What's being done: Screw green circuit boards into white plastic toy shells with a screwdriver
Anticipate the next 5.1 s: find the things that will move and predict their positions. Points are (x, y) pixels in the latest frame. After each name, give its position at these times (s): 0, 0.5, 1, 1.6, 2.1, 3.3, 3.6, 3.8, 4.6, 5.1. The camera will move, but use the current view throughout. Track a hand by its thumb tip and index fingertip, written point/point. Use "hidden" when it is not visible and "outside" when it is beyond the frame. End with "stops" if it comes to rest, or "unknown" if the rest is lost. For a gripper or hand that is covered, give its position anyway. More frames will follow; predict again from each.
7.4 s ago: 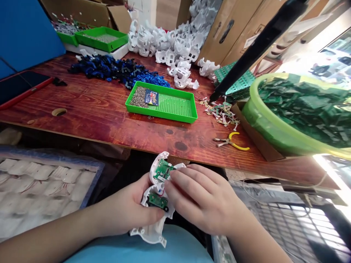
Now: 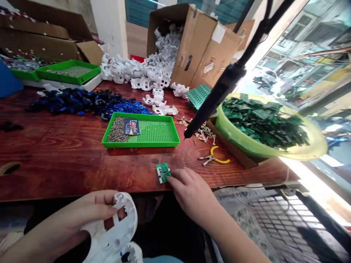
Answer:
white plastic toy shell: (114, 245) (117, 245) (127, 258) (131, 239) (132, 230) (133, 235) (133, 226) (128, 189) (121, 175) (123, 175)
green circuit board: (163, 172) (162, 169) (128, 221) (135, 209) (134, 206) (138, 213) (139, 203) (132, 166) (123, 159) (124, 158)
left hand: (123, 209)/(125, 213) (124, 192)/(126, 206) (136, 186)/(134, 211) (130, 217)/(138, 197) (129, 207)/(135, 196) (134, 217)/(139, 206) (135, 202)/(139, 192) (130, 173)/(136, 161) (111, 159)/(119, 159) (107, 158)/(120, 149)
right hand: (176, 185)/(169, 179) (165, 180)/(163, 178) (135, 236)/(128, 234) (142, 222)/(134, 221) (143, 222)/(132, 216) (138, 209)/(144, 203) (142, 197)/(145, 187) (152, 153)/(155, 145) (133, 105)/(136, 104) (122, 180)/(114, 171)

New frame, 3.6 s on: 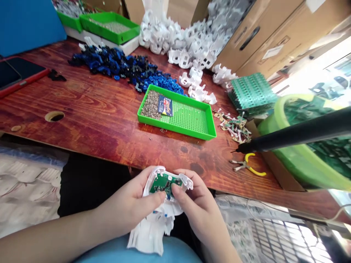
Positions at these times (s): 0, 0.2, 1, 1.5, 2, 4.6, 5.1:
white plastic toy shell: (159, 206) (160, 169) (150, 150) (152, 150) (153, 147) (186, 156) (186, 156)
green circuit board: (166, 186) (165, 146) (152, 134) (153, 133) (153, 130) (184, 144) (184, 144)
small round blue plastic piece: hidden hidden hidden (154, 157) (156, 153) (184, 162) (184, 162)
left hand: (168, 187)/(170, 177) (169, 156)/(174, 145) (148, 134)/(156, 136) (145, 132)/(154, 126) (153, 149)/(159, 127) unknown
right hand: (177, 184)/(177, 173) (200, 141)/(202, 132) (172, 80)/(174, 79) (160, 161)/(153, 149) (161, 157)/(159, 152) (236, 140)/(238, 136) (247, 135)/(249, 133)

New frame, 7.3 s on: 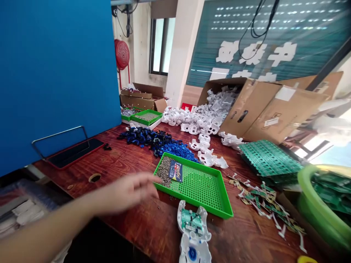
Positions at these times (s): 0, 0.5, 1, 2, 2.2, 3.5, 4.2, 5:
black plastic bracket: hidden hidden (166, 238) outside outside outside outside outside
left hand: (154, 191)/(161, 183) (156, 145)/(157, 141) (170, 241)/(165, 233) outside outside outside outside outside

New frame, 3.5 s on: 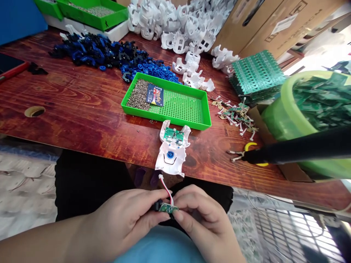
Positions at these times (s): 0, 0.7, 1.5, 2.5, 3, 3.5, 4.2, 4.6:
narrow green circuit board with wires: (168, 208) (166, 200) (163, 190) (161, 192) (161, 195) (157, 213) (156, 196) (155, 195)
black plastic bracket: (157, 206) (156, 195) (153, 185) (151, 188) (151, 192) (148, 215) (146, 197) (149, 202)
left hand: (164, 217)/(170, 198) (165, 203)/(164, 212) (163, 191)/(171, 189) (160, 195)/(169, 196) (152, 200)/(166, 188) (141, 213)/(162, 204) (152, 203)/(166, 198) (150, 206)/(167, 198)
right hand: (177, 215)/(173, 218) (173, 212)/(172, 214) (174, 209)/(166, 197) (173, 203)/(162, 199) (175, 203)/(162, 196) (176, 212)/(165, 201) (162, 211)/(154, 195) (162, 211)/(156, 200)

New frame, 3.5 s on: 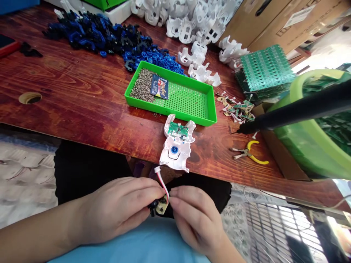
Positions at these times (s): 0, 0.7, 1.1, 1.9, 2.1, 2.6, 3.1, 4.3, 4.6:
white plastic toy shell: (177, 144) (177, 144) (177, 144) (177, 144) (177, 144) (177, 144) (177, 144) (177, 144) (173, 151)
small round blue plastic piece: (174, 150) (174, 150) (174, 150) (174, 150) (174, 150) (174, 150) (174, 150) (171, 157) (171, 159)
narrow green circuit board with wires: (162, 206) (160, 190) (160, 189) (159, 189) (159, 190) (157, 187) (148, 186) (179, 146) (175, 154)
black plastic bracket: (153, 207) (150, 190) (153, 195) (153, 195) (152, 189) (155, 197) (148, 197) (177, 155) (174, 163)
left hand: (145, 206)/(167, 197) (157, 196)/(170, 191) (154, 199)/(171, 192) (155, 194)/(165, 197) (157, 196)/(168, 195) (154, 187)/(163, 182) (146, 189)/(156, 175) (174, 155)/(181, 147) (175, 164)/(173, 149)
right hand: (179, 205)/(172, 195) (166, 204)/(159, 188) (166, 203)/(161, 193) (164, 201)/(163, 196) (164, 200)/(163, 200) (157, 208)/(164, 185) (154, 204)/(161, 184) (183, 162)/(183, 146) (181, 174)/(179, 154)

